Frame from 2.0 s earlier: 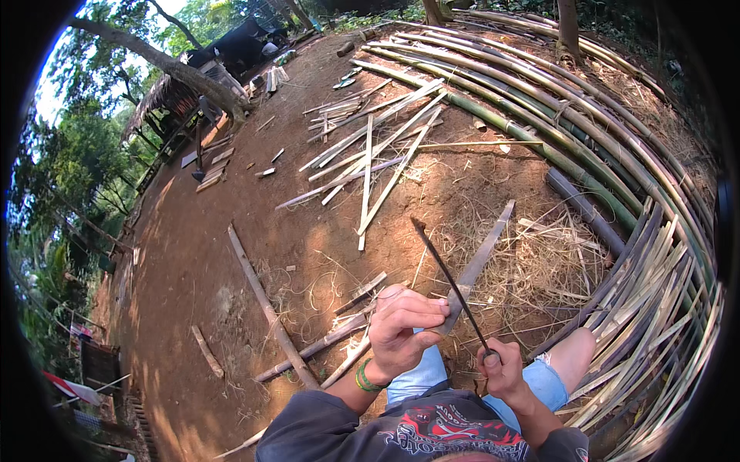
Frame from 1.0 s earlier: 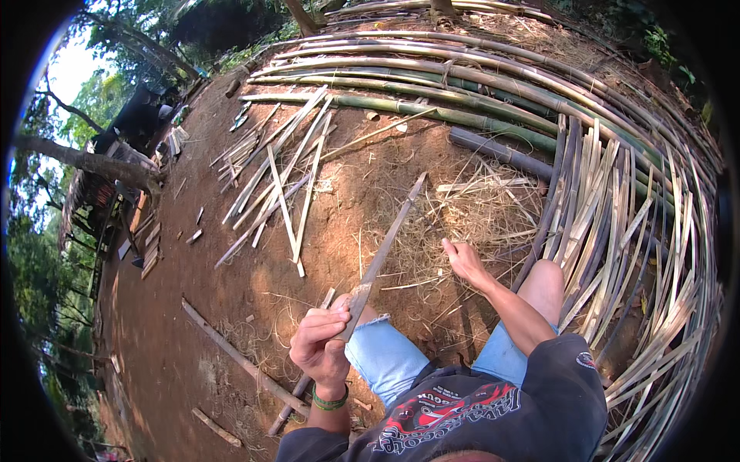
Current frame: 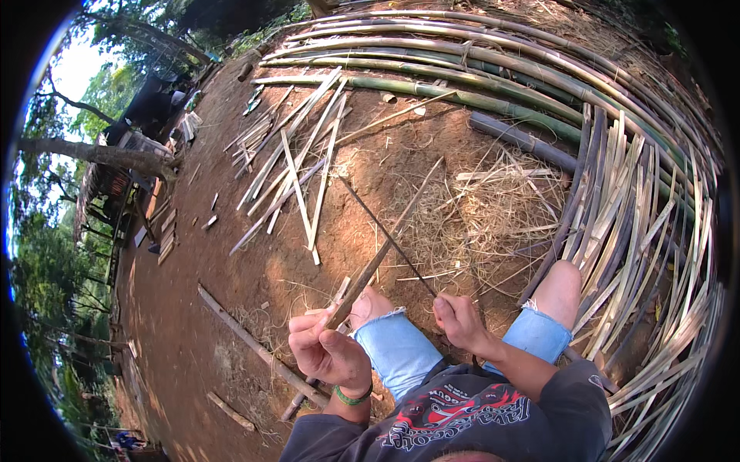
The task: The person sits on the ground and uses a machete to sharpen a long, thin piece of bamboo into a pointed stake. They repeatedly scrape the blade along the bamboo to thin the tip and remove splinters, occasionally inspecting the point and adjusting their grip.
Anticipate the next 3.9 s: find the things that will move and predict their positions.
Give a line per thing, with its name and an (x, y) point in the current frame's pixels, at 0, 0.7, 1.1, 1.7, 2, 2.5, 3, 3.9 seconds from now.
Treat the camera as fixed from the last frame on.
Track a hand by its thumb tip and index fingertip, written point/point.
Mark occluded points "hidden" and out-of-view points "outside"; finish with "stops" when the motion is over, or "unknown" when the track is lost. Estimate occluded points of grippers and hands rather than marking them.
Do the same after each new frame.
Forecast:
long dark machete: (391, 239) (365, 263) (385, 236) (437, 195) (313, 269) (400, 220) (374, 220) (433, 198)
pointed bamboo strip: (382, 252) (393, 249) (390, 250) (383, 241) (395, 251) (397, 247) (384, 243) (380, 240)
left hand: (326, 337)/(326, 326) (329, 342)/(329, 324) (320, 335)/(324, 320) (307, 315)/(311, 304) (335, 314)/(337, 313) (333, 325)/(336, 327) (307, 322)/(316, 321) (296, 312)/(306, 318)
right hand: (431, 311)/(438, 318) (433, 294)/(444, 306) (438, 258)/(449, 273) (457, 230)/(462, 253) (415, 330)/(421, 339) (431, 294)/(436, 305) (425, 285)/(434, 298) (450, 228)/(460, 249)

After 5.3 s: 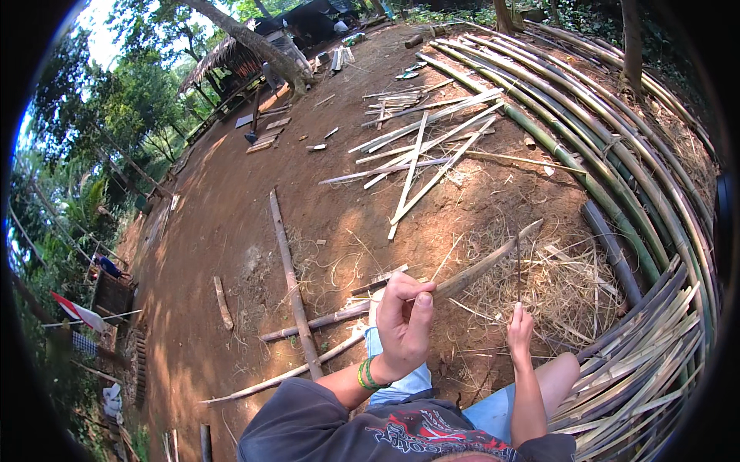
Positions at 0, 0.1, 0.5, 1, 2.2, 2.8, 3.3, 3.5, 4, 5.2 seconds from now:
long dark machete: (518, 268) (524, 253) (535, 249) (535, 248) (526, 266) (425, 305) (435, 318) (521, 282) (514, 273) (471, 291)
pointed bamboo strip: (480, 267) (484, 271) (510, 274) (503, 290) (463, 291) (488, 281) (509, 284) (518, 284) (507, 283) (500, 276)
left hand: (429, 296)/(431, 288) (431, 300)/(434, 292) (450, 303)/(452, 297) (458, 310)/(463, 303) (430, 300)/(435, 293) (415, 323)/(414, 323) (424, 335)/(424, 331) (436, 336)/(435, 330) (438, 332)/(435, 324) (446, 322)/(442, 311)
right hand: (518, 304)/(512, 322) (521, 298)/(516, 315) (537, 283)/(533, 305) (540, 284)/(536, 305) (535, 291)/(529, 312) (476, 365)/(478, 376) (487, 359)/(489, 368) (519, 321)/(516, 340) (520, 311)/(514, 333) (494, 352)/(492, 370)

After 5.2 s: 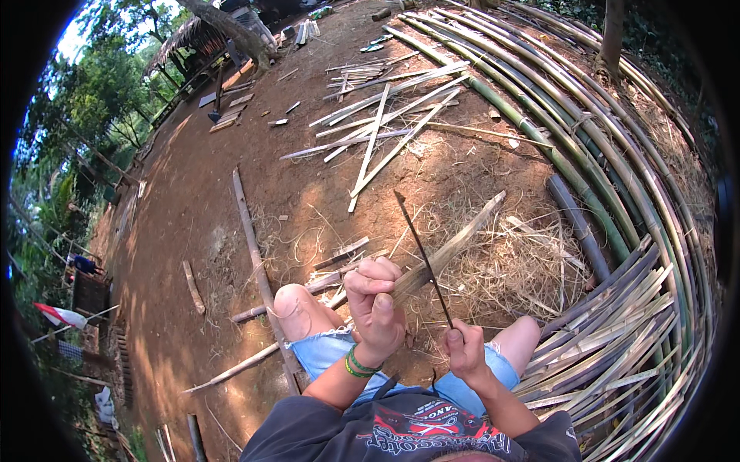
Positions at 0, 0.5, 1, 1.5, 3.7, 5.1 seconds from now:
long dark machete: (425, 263) (468, 243) (472, 234) (458, 237) (424, 270) (423, 262)
pointed bamboo strip: (446, 251) (451, 253) (451, 254) (432, 256) (520, 255) (463, 255)
left hand: (388, 298)/(386, 286) (394, 301)/(389, 293) (402, 302)/(397, 293) (385, 288)/(380, 283) (406, 300)/(420, 285) (367, 317)/(383, 301)
right hand: (451, 326)/(451, 343) (471, 302)/(465, 326) (482, 291)/(473, 317) (469, 303)/(462, 327) (467, 330)/(460, 349) (472, 311)/(473, 330)

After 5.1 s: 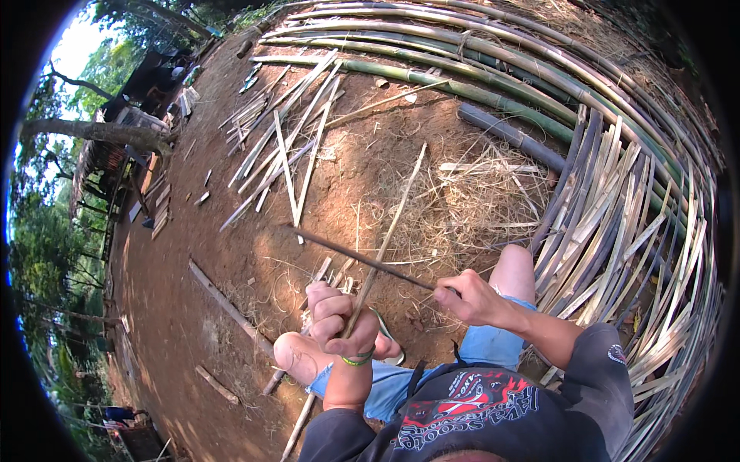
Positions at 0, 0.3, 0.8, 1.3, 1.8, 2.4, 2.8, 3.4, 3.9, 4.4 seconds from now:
long dark machete: (368, 261) (355, 259) (342, 306) (363, 248) (403, 230) (308, 316) (331, 311) (349, 273) (349, 289) (406, 225)
pointed bamboo strip: (385, 243) (316, 302) (306, 301) (328, 283) (335, 273) (353, 279) (360, 277) (341, 282) (347, 272) (333, 275)
left hand: (326, 347)/(339, 323) (267, 391)/(288, 365) (249, 383)/(273, 377) (256, 385)/(281, 377) (243, 373)/(269, 365) (303, 388)/(310, 368) (311, 400)/(319, 378) (275, 392)/(291, 371) (273, 389)/(287, 371) (250, 376)/(267, 362)
right hand: (438, 279)/(453, 294) (419, 290)/(436, 300) (408, 324)/(429, 331) (418, 281)/(432, 296) (427, 252)/(441, 268) (404, 333)/(425, 341) (410, 327)/(427, 336) (408, 314)/(422, 318) (409, 292)/(425, 299) (424, 244)/(441, 262)

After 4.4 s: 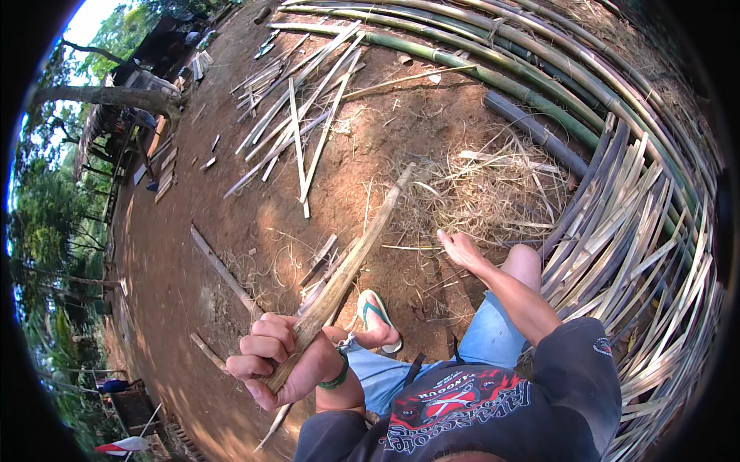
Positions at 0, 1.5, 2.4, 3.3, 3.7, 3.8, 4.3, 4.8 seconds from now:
long dark machete: (417, 215) (335, 231) (320, 249) (303, 328) (348, 259) (347, 259) (357, 255) (389, 230)
pointed bamboo strip: (343, 277) (333, 258) (308, 264) (350, 299) (350, 301) (353, 304) (363, 287) (364, 294)
left hand: (250, 387)/(267, 369) (207, 358)/(238, 325) (196, 346)/(228, 321) (273, 382)/(284, 371) (277, 386)/(296, 372) (286, 392)/(302, 376) (300, 386)/(316, 370) (312, 394)/(323, 373)
right hand: (435, 237)/(450, 256) (396, 294)/(410, 312) (393, 304)/(407, 326) (402, 353)/(409, 348) (413, 321)/(424, 328) (413, 332)/(424, 338) (425, 295)/(435, 304) (433, 285)/(442, 299)

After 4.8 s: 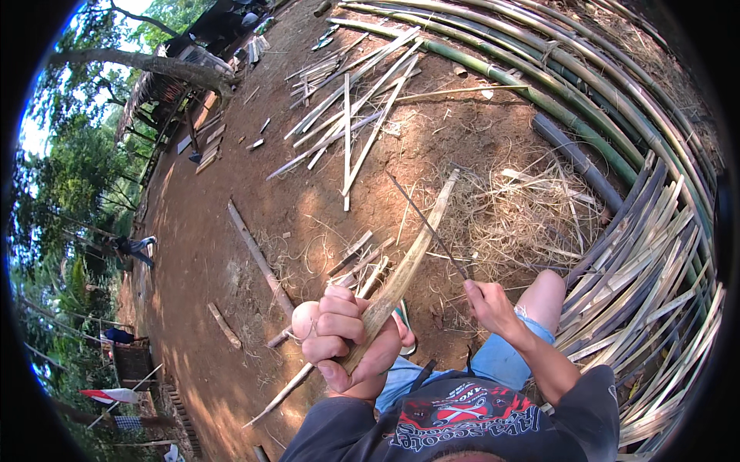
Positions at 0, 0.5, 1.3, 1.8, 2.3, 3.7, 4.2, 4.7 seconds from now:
long dark machete: (430, 229) (408, 272) (415, 240) (390, 269) (442, 214) (438, 251) (405, 239) (420, 235)
pointed bamboo strip: (401, 277) (390, 277) (374, 286) (368, 266) (359, 259) (319, 269) (351, 257) (356, 265)
left hand: (331, 362)/(345, 346) (322, 360)/(340, 344) (235, 379)/(262, 372) (223, 360)/(247, 354) (209, 335)/(235, 331) (148, 351)/(194, 313) (205, 366)/(222, 345) (222, 379)/(238, 360)
right hand: (462, 290)/(467, 305) (459, 312)/(472, 320) (456, 281)/(469, 298) (445, 273)/(460, 286) (466, 244)/(478, 263) (463, 258)/(473, 278) (435, 276)/(448, 293) (448, 267)/(461, 286)

